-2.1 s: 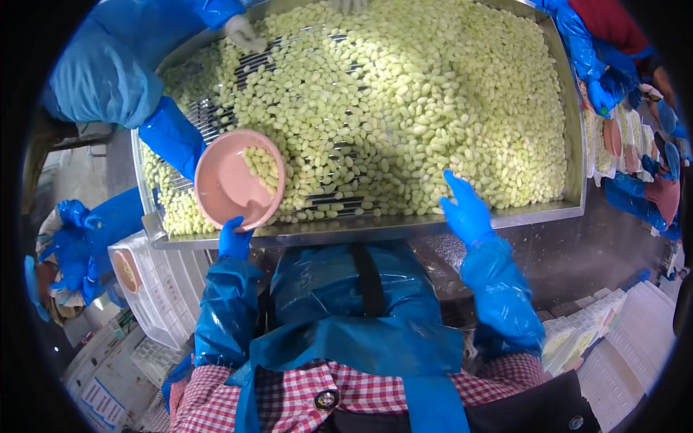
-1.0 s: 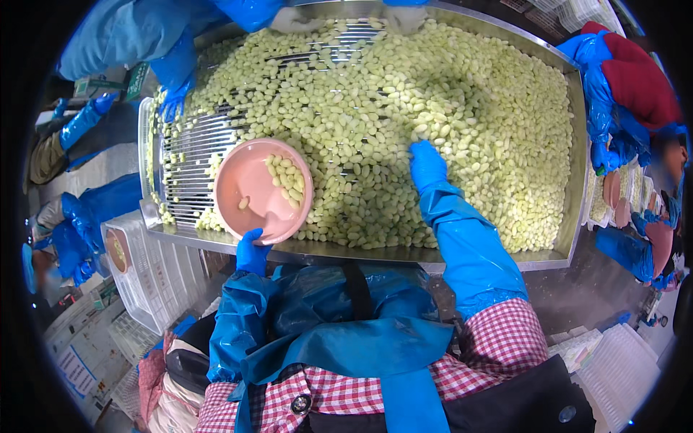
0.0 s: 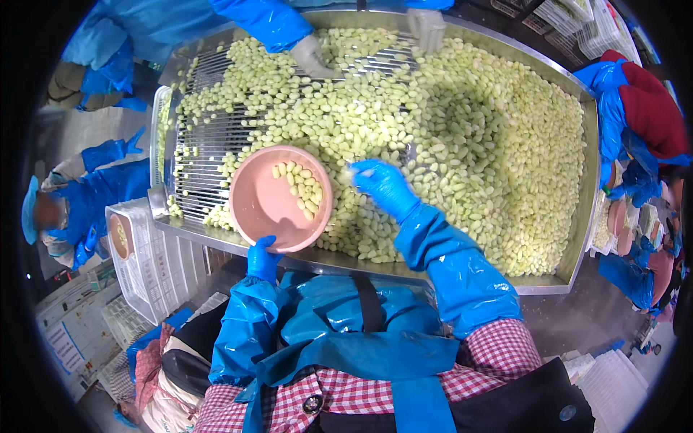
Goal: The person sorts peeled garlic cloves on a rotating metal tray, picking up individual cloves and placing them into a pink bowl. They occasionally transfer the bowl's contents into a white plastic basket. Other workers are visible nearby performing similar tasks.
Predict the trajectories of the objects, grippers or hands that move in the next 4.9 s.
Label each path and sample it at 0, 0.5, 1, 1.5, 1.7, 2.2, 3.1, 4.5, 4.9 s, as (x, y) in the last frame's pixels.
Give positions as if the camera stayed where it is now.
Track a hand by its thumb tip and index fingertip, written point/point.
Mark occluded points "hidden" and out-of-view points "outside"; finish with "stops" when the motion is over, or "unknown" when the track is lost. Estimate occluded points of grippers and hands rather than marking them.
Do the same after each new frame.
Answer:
pink plastic bowl: (280, 199) (281, 201) (283, 203) (258, 215) (241, 223) (216, 207) (213, 214) (233, 205) (198, 199)
left hand: (270, 237)/(269, 231) (271, 240)/(270, 234) (271, 241)/(271, 235) (254, 256)/(256, 248) (238, 259)/(241, 252) (216, 246)/(217, 237) (213, 253)/(216, 248) (227, 246)/(230, 238) (198, 236)/(199, 230)
right hand: (367, 166)/(362, 166) (404, 155)/(405, 156) (398, 148)/(396, 143) (334, 174)/(340, 146) (348, 187)/(350, 154) (339, 178)/(335, 164) (315, 129)/(315, 126) (308, 160)/(312, 139) (350, 235)/(363, 207)

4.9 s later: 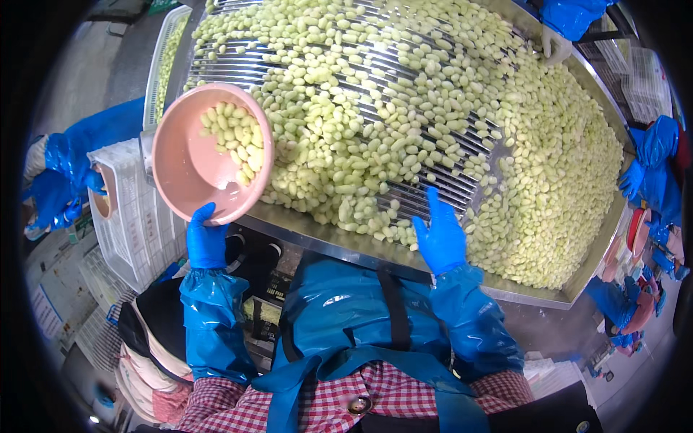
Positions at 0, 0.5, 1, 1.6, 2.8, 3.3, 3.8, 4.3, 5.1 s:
pink plastic bowl: (212, 154) (201, 141) (230, 148) (203, 137) (190, 133) (184, 134) stops
left hand: (208, 206)/(207, 194) (197, 193)/(196, 185) (214, 199)/(213, 188) (195, 189)/(194, 179) (188, 184)/(190, 176) (184, 185)/(185, 177) (182, 180)/(186, 175) (177, 176)/(183, 173) (178, 175)/(185, 171)
right hand: (408, 229)/(426, 199) (393, 185)/(391, 173) (389, 168)/(388, 162) (385, 175)/(381, 169) (278, 154)/(277, 149) (266, 154)/(260, 144) (258, 161)/(258, 150) (261, 148)/(261, 145) (238, 191)/(243, 192)

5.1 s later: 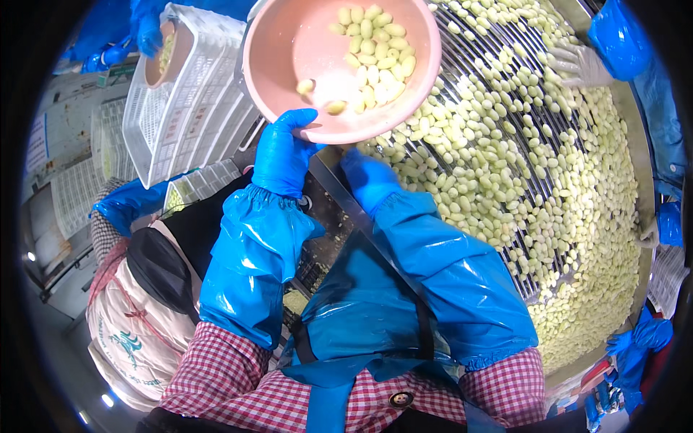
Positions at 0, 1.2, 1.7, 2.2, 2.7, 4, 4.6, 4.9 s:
pink plastic bowl: (341, 60) (336, 61) (355, 69) (366, 76) (423, 138) (475, 244) (480, 252) (481, 252)
left hand: (306, 111)/(310, 108) (296, 116)/(304, 113) (313, 125)/(317, 117) (320, 130)/(326, 120) (379, 192)/(375, 168) (441, 282)/(436, 263) (447, 289)/(442, 267) (448, 289)/(443, 270)
right hand: (347, 163)/(346, 163) (367, 177)/(370, 179) (417, 164)/(431, 128) (419, 233)/(444, 205) (484, 318)/(509, 303) (561, 283)/(568, 277) (568, 308)/(574, 301) (569, 293)/(572, 287)

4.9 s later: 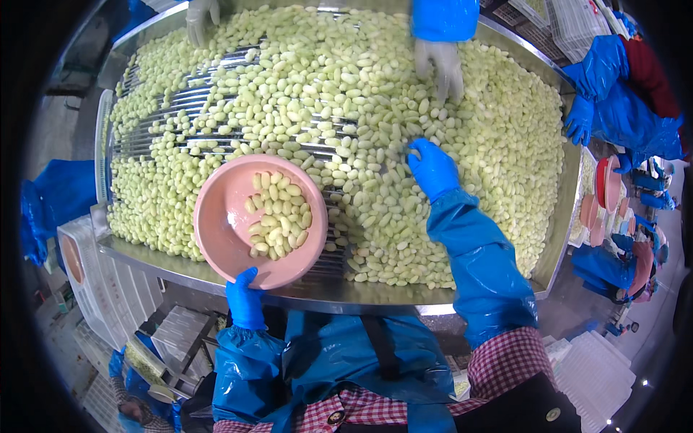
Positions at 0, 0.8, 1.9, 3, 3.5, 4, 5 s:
pink plastic bowl: (260, 221) (259, 222) (262, 224) (261, 225) (212, 216) (233, 221) (234, 220)
left hand: (251, 271)/(246, 260) (250, 271)/(246, 260) (252, 271)/(248, 260) (252, 273)/(246, 261) (214, 267)/(210, 255) (228, 273)/(226, 263) (232, 271)/(224, 259)
right hand: (415, 153)/(416, 145) (349, 133)/(348, 129) (359, 150)/(356, 135) (400, 214)/(415, 177) (400, 224)/(398, 198) (398, 147)/(390, 140) (376, 206)/(373, 195)

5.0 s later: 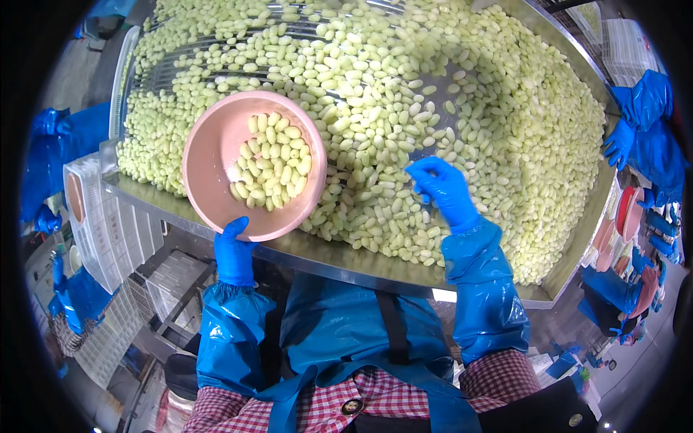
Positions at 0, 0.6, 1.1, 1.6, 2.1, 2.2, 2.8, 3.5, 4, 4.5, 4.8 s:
pink plastic bowl: (253, 166) (254, 166) (257, 167) (263, 164) (233, 169) (235, 170) (210, 164) (182, 155) (161, 156) (155, 160) (154, 164)
left hand: (242, 221)/(235, 206) (241, 220)/(240, 209) (243, 219)/(244, 211) (249, 217)/(250, 210) (223, 221)/(225, 216) (225, 221)/(226, 214) (203, 216)/(202, 207) (181, 206)/(180, 196) (164, 202)/(165, 194) (160, 205)/(161, 199) (159, 210)/(161, 203)
right hand: (413, 176)/(410, 164) (388, 173)/(382, 164) (375, 157)/(370, 147) (352, 142)/(346, 124) (343, 131)/(345, 124) (331, 134)/(324, 123) (300, 84)/(301, 79) (328, 136)/(324, 109) (278, 158)/(266, 147) (267, 119)/(265, 107) (258, 139)/(254, 133)

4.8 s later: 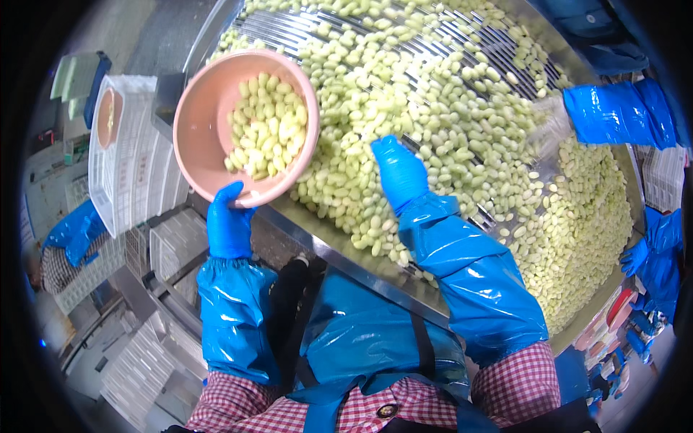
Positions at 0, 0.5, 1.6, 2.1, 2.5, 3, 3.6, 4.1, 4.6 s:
pink plastic bowl: (246, 129) (288, 154) (311, 154) (234, 146) (232, 143) (437, 140) (436, 124) stops
left hand: (235, 186)/(234, 176) (267, 214)/(264, 196) (289, 215)/(286, 200) (232, 208)/(228, 196) (226, 206)/(225, 196) (398, 187)/(398, 178) (317, 125)/(307, 110) (275, 101)/(270, 100) (438, 274)/(444, 269)
right hand: (380, 157)/(375, 147) (393, 125)/(393, 101) (458, 133)/(472, 111) (395, 259)/(390, 228) (386, 181)/(394, 149) (416, 208)/(428, 177) (471, 273)/(480, 249) (479, 300)/(491, 274) (538, 263)/(538, 252)

